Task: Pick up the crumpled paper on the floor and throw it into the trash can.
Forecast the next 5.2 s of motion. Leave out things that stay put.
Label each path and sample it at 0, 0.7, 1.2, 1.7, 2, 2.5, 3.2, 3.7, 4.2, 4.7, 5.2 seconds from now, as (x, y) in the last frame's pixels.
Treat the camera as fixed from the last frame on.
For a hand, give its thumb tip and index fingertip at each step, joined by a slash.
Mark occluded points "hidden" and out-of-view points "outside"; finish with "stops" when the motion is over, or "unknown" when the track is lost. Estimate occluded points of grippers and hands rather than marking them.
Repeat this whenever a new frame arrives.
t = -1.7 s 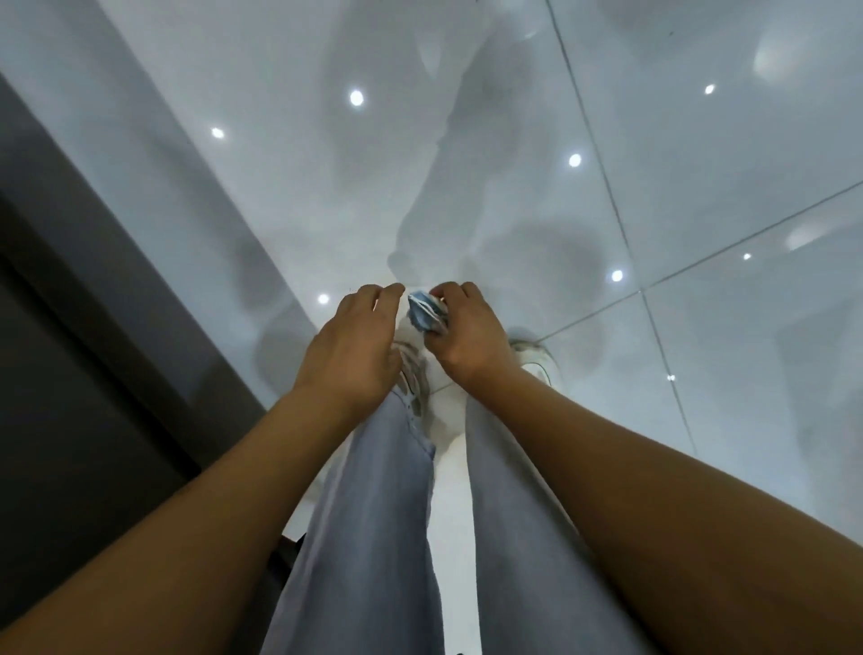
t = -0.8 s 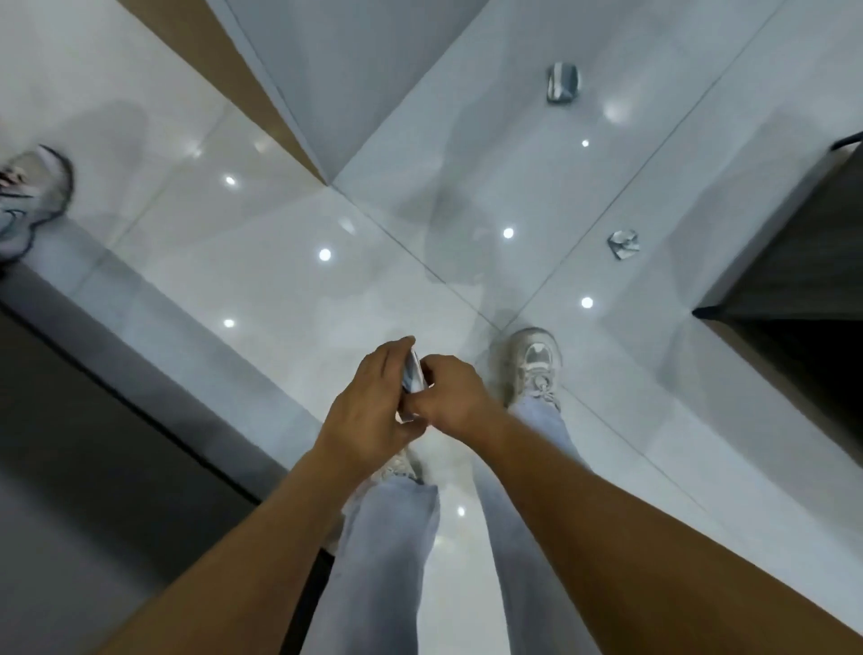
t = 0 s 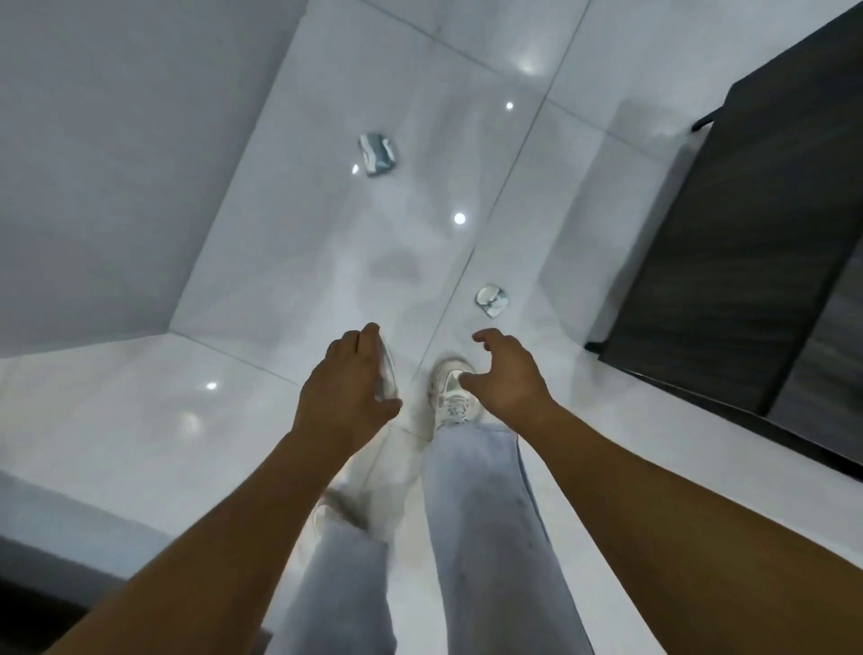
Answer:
flattened blue-white paper cup: (386, 371) (426, 288) (432, 283) (496, 269) (695, 321) outside outside outside outside outside outside
crumpled white paper cup: (491, 300) (491, 300) (477, 297) (553, 294) (745, 364) outside outside outside outside outside outside
left hand: (399, 401)/(378, 338) (435, 309)/(427, 268) (442, 302)/(436, 260) (500, 307)/(505, 223) (679, 384)/(749, 218) outside outside outside outside outside outside
right hand: (460, 374)/(473, 333) (480, 309)/(494, 278) (474, 304)/(481, 282) (545, 304)/(558, 260) (739, 388)/(770, 300) outside outside outside outside outside outside

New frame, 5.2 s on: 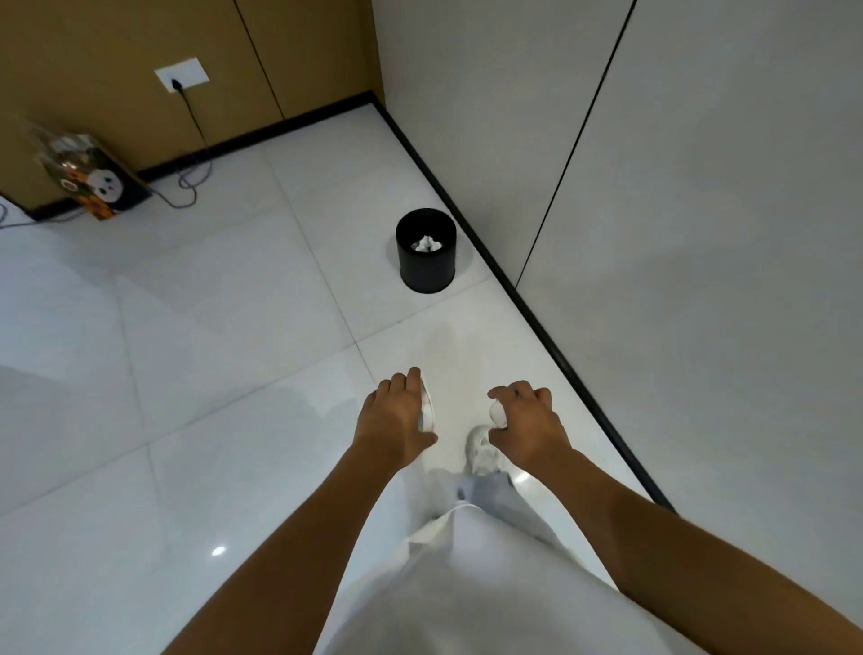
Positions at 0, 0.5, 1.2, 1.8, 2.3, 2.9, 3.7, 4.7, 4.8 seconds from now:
flattened blue-white paper cup: (426, 409) (440, 247) (399, 146) (415, 174) hidden hidden hidden hidden hidden
crumpled white paper cup: (498, 413) (490, 231) (436, 136) hidden hidden hidden hidden hidden hidden
left hand: (439, 430)/(415, 364) (450, 257)/(426, 221) (412, 152)/(389, 133) (427, 179)/(403, 165) (424, 164)/(407, 163) (390, 193)/(369, 206) (516, 525)/(505, 564) outside outside
right hand: (497, 427)/(490, 390) (488, 237)/(481, 216) (434, 140)/(429, 127) (438, 168)/(433, 159) (442, 154)/(433, 147) (407, 186)/(383, 190) (479, 485)/(458, 524) outside outside

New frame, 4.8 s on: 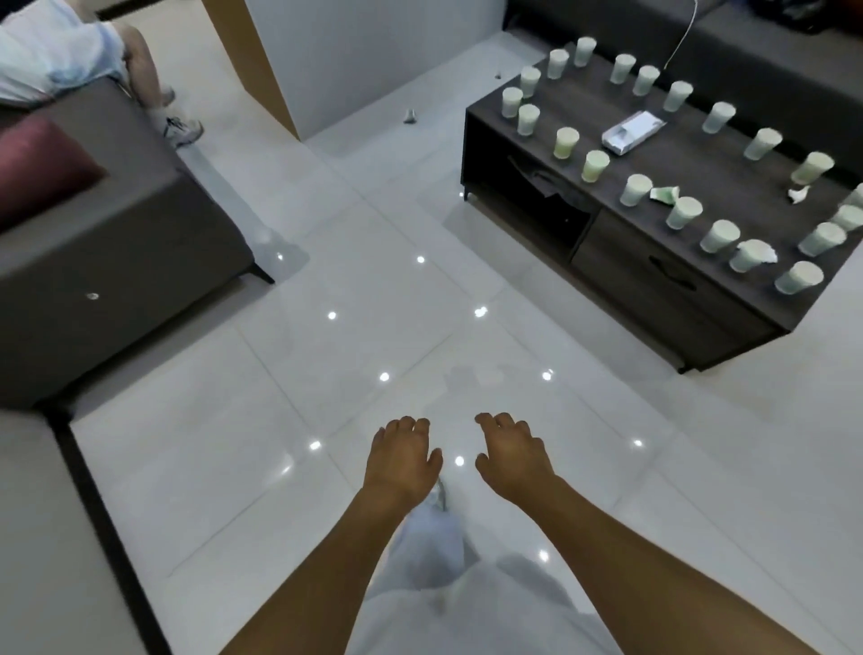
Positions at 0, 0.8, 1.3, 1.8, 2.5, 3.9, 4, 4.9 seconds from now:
crushed blue paper cup with white rim: (410, 118) (410, 118) (410, 118) (410, 118) (410, 118) (407, 117) (408, 112) (448, 15)
left hand: (439, 441)/(426, 416) (358, 145)/(351, 143) (328, 41)/(325, 45) outside outside (396, 100)/(396, 99) (399, 97)/(399, 96) (446, 12)/(457, 7)
right hand: (484, 449)/(479, 412) (392, 150)/(391, 138) (359, 56)/(362, 52) (371, 2)/(375, 1) outside (410, 116)/(412, 112) (408, 110)/(413, 107) (444, 6)/(455, 7)

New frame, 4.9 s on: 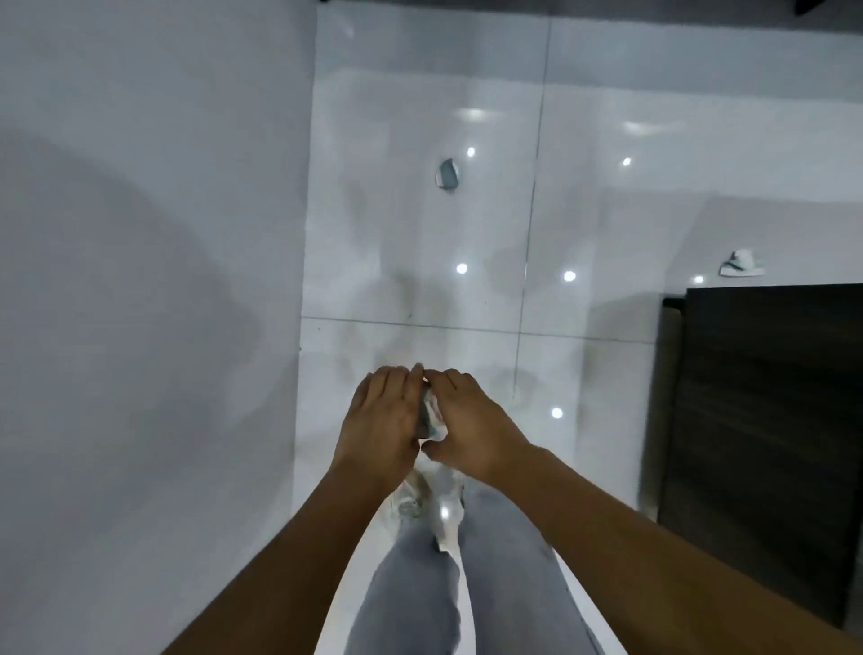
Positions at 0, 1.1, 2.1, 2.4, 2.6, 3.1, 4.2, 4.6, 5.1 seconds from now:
crushed blue paper cup with white rim: (430, 413) (409, 162) (495, 81) outside outside outside hidden hidden hidden
small crumpled blue-white paper cup: (448, 174) (448, 174) (545, 101) outside outside outside hidden hidden hidden
left hand: (426, 424)/(421, 357) (415, 169)/(404, 136) (503, 94)/(502, 40) outside outside outside unknown
right hand: (420, 436)/(420, 369) (462, 166)/(457, 134) (566, 102)/(556, 70) outside outside outside unknown

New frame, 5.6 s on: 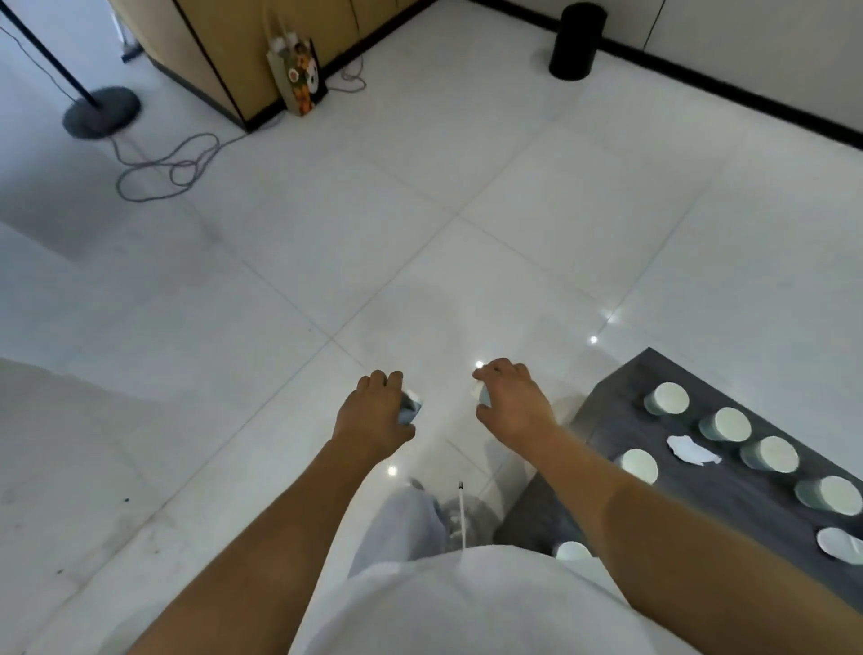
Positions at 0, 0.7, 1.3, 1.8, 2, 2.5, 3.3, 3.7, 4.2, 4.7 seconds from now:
crushed blue paper cup with white rim: (410, 405) (433, 212) (509, 99) (525, 31) (530, 10) outside outside outside (575, 17) (581, 18)
small crumpled blue-white paper cup: (484, 394) (483, 157) (565, 28) outside outside outside outside outside hidden hidden
left hand: (413, 421)/(401, 376) (433, 155)/(433, 128) (523, 20)/outside outside outside outside outside outside outside outside
right hand: (486, 400)/(477, 370) (484, 158)/(484, 145) (569, 28)/(566, 22) outside outside outside outside outside outside outside

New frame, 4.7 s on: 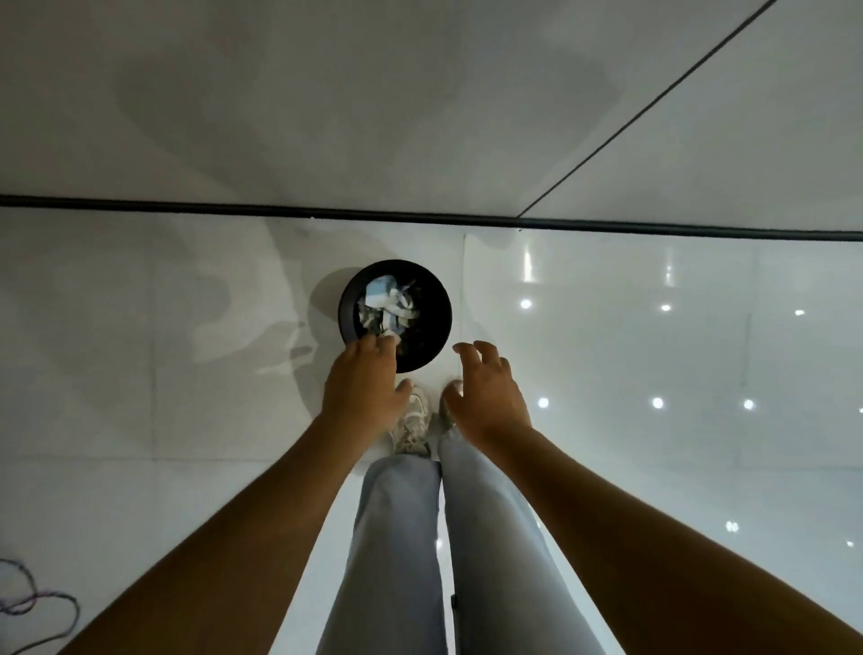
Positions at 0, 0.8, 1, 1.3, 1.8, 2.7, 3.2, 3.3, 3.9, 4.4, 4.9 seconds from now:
left hand: (412, 373)/(393, 330) outside outside outside outside outside outside outside outside outside outside
right hand: (453, 382)/(458, 338) outside outside outside outside outside outside outside outside outside outside

